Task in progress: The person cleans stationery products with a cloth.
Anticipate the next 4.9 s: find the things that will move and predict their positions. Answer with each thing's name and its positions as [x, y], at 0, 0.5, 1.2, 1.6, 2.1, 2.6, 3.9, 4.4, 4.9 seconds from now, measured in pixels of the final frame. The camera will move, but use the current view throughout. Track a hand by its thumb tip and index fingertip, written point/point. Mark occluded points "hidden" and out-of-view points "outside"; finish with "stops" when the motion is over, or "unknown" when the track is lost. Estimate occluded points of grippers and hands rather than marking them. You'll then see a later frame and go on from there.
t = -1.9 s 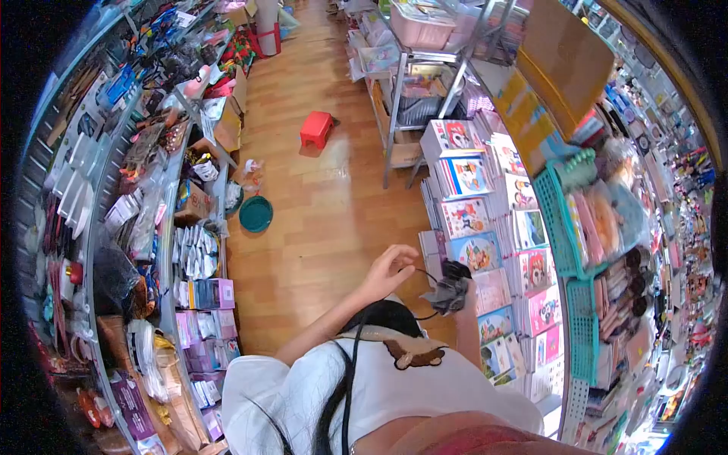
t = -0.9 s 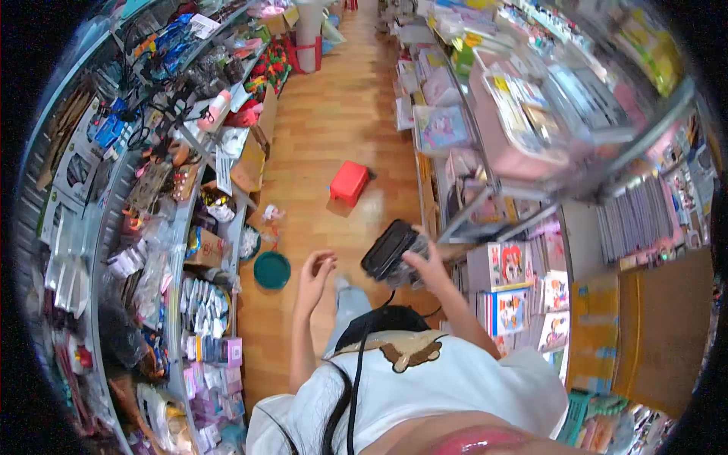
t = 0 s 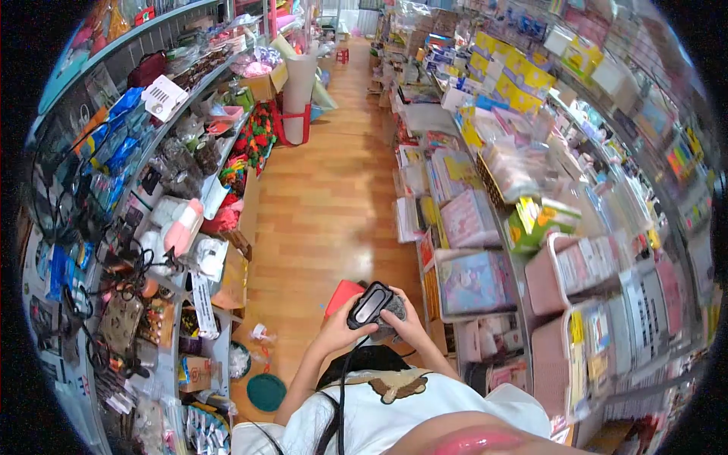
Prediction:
gray cleaning cloth: [390, 315] [354, 217] [297, 124] [312, 98] [337, 71] [346, 50] [364, 32] [384, 14] [398, 16]
black handheld device: [370, 305] [333, 216] [284, 122] [307, 96] [331, 71] [342, 50] [362, 32] [381, 13] [394, 16]
left hand: [378, 326]/[364, 294] [338, 232]/[322, 208] [281, 127]/[278, 121] [305, 99]/[302, 97] [330, 75]/[328, 73] [338, 51]/[339, 51] [360, 32]/[358, 34] [361, 27]/[361, 29] [365, 27]/[366, 28]
right hand: [382, 312]/[387, 289] [344, 218]/[346, 203] [299, 115]/[302, 115] [309, 94]/[313, 95] [333, 70]/[335, 69] [343, 50]/[346, 49] [363, 31]/[364, 31] [382, 15]/[385, 13] [397, 17]/[399, 15]

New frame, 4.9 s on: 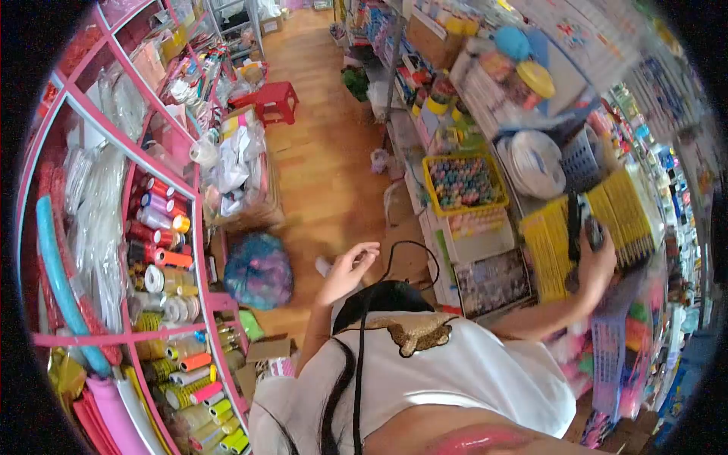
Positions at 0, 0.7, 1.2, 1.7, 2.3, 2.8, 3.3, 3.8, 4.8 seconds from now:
gray cleaning cloth: [593, 237] [442, 44] outside hidden hidden hidden hidden [376, 28] outside
black handheld device: [574, 225] [456, 54] hidden hidden hidden hidden hidden hidden hidden
left hand: [373, 256]/[377, 247] [304, 96]/[310, 98] [251, 137]/[251, 139] [245, 151]/[239, 160] [238, 94]/[236, 97] [240, 117]/[241, 120] [279, 73]/[281, 75] [280, 81]/[280, 84] outside
right hand: [587, 235]/[600, 222] [454, 31]/[459, 30] outside [343, 62]/[351, 62] [316, 60]/[324, 63] [320, 93]/[330, 97] [325, 105]/[327, 112] [372, 25]/[378, 29] outside

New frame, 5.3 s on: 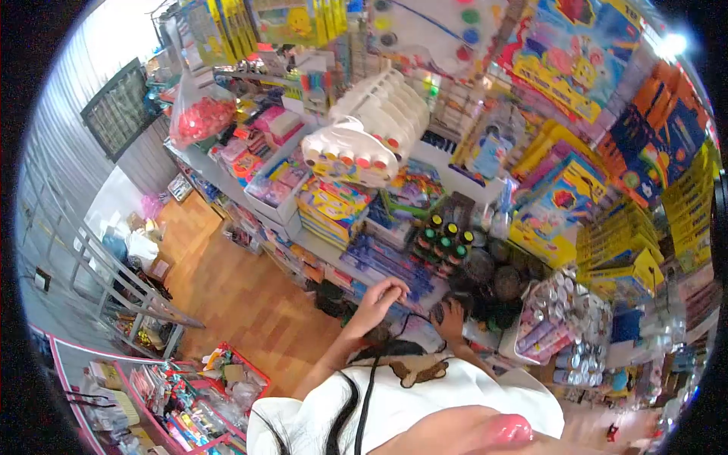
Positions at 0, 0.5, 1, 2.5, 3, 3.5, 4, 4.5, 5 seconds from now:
gray cleaning cloth: [448, 311] [463, 309] [478, 296] [475, 257] [483, 273] [469, 229] [451, 222] [440, 223] [434, 211]
blue and yellow SpongeBob colored pencil box: [559, 204] [559, 204] [559, 204] [552, 260] [559, 293] [438, 282] [427, 291] [427, 293] [436, 283]
left hand: [400, 289]/[406, 291] [467, 308]/[475, 290] [488, 321]/[496, 280] [471, 263]/[480, 252] [461, 295]/[480, 267] [477, 243]/[490, 218] [463, 235]/[468, 205] [448, 237]/[456, 224] [428, 233]/[428, 220]
right hand: [433, 317]/[442, 304] [486, 291]/[466, 283] [517, 297]/[492, 272] [545, 307]/[545, 287] [539, 341]/[542, 304] [465, 288]/[426, 276] [447, 290]/[414, 283] [441, 297]/[414, 289] [443, 314]/[431, 286]

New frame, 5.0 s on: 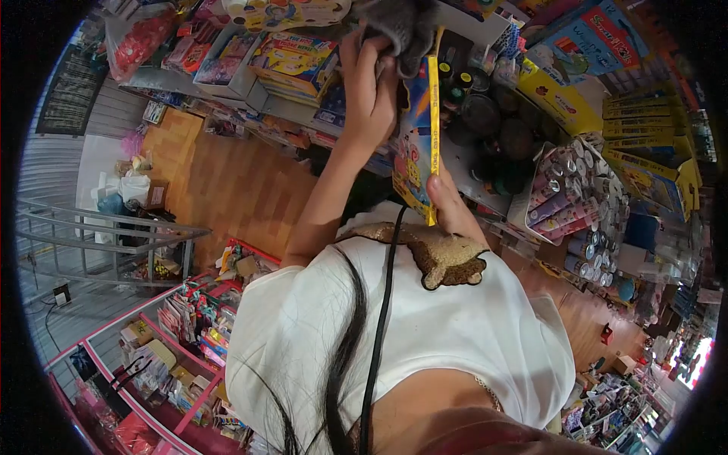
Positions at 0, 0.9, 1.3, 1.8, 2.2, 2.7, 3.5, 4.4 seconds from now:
gray cleaning cloth: [398, 28] [471, 133] [480, 145] [449, 136] [426, 101] [459, 126] [398, 116] [343, 114]
blue and yellow SpongeBob colored pencil box: [419, 131] [427, 80] [470, 67] [469, 90] [405, 154] [424, 185] [434, 168] [374, 136]
left hand: [393, 60]/[391, 42] [447, 147]/[468, 115] [476, 184]/[478, 130] [464, 128]/[466, 81] [442, 35]/[447, 5] [463, 82]/[455, 32] [433, 76]/[423, 40] [332, 73]/[323, 61]
right hand: [429, 174]/[414, 135] [465, 149]/[435, 134] [490, 126]/[457, 101] [472, 126]/[439, 108] [414, 147]/[391, 130] [431, 147]/[412, 131] [457, 185]/[417, 130] [364, 172]/[375, 94]

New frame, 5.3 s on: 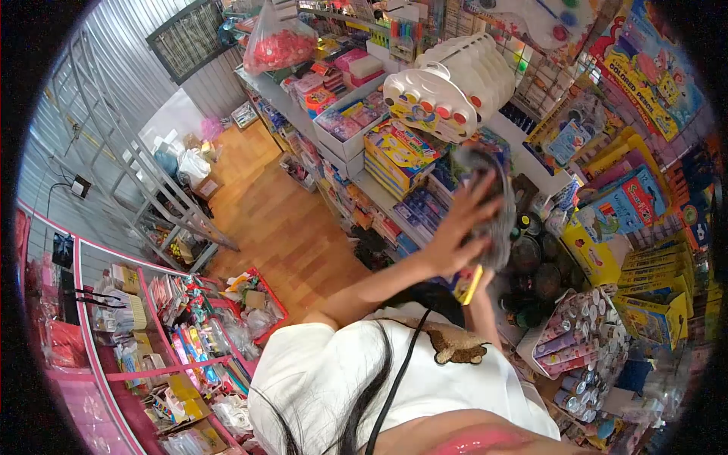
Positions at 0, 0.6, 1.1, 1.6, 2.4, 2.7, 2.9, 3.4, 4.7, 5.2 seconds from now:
gray cleaning cloth: [487, 205] [518, 186] [501, 222] [484, 225] [486, 168] [513, 235] [517, 188] [524, 247] [400, 231] [508, 268]
blue and yellow SpongeBob colored pencil box: [472, 256] [479, 249] [507, 192] [505, 201] [464, 239] [506, 206] [479, 252] [471, 263] [501, 196] [511, 202]
left hand: [490, 238]/[501, 200] [514, 221]/[525, 173] [502, 251]/[515, 214] [484, 251]/[493, 216] [478, 199]/[483, 172] [504, 269]/[526, 246] [506, 214]/[521, 185] [509, 235]/[527, 217] [381, 222]/[380, 219] [511, 247]/[511, 252]
right hand: [494, 238]/[474, 217] [508, 241]/[482, 220] [541, 240]/[509, 207] [523, 218]/[513, 194] [493, 235]/[479, 214] [524, 245]/[505, 220] [506, 249]/[483, 230] [500, 252]/[476, 238] [488, 203]/[492, 183] [509, 265]/[542, 248]

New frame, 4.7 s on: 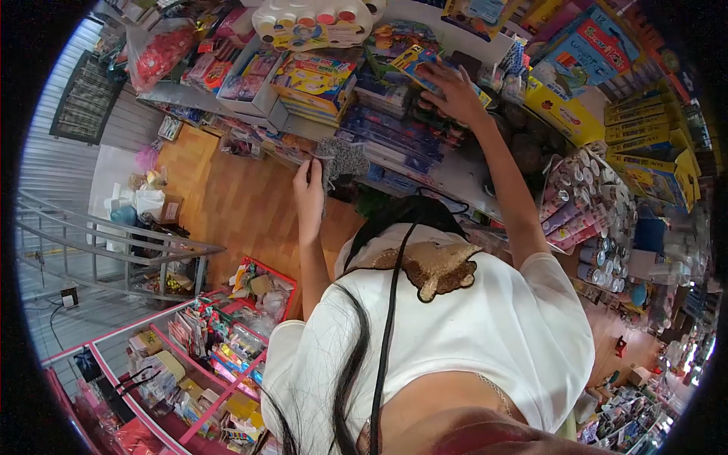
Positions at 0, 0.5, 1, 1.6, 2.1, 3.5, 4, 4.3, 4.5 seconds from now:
gray cleaning cloth: [340, 159] [472, 154] [539, 208] [584, 199] [531, 158] [606, 112] [600, 130] [541, 134] [598, 130]
light blue and red Smart Kids pencil box: [588, 53] [588, 53] [592, 64] [590, 106] [590, 114] [581, 121] [570, 119] [575, 121] [571, 128]
left hand: [314, 160]/[315, 157] [466, 129]/[470, 135] [560, 94]/[537, 79] [558, 140]/[554, 135] [504, 148]/[514, 129] [520, 147]/[523, 140] [519, 146]/[522, 134] [497, 139]/[512, 118] [513, 140]/[514, 121]
right hand: [425, 92]/[421, 69] [471, 150]/[503, 119] [550, 209]/[566, 205] [597, 200]/[610, 197] [527, 158]/[521, 134] [593, 121]/[611, 102] [596, 122]/[622, 107] [547, 146]/[562, 123] [602, 131]/[623, 116]

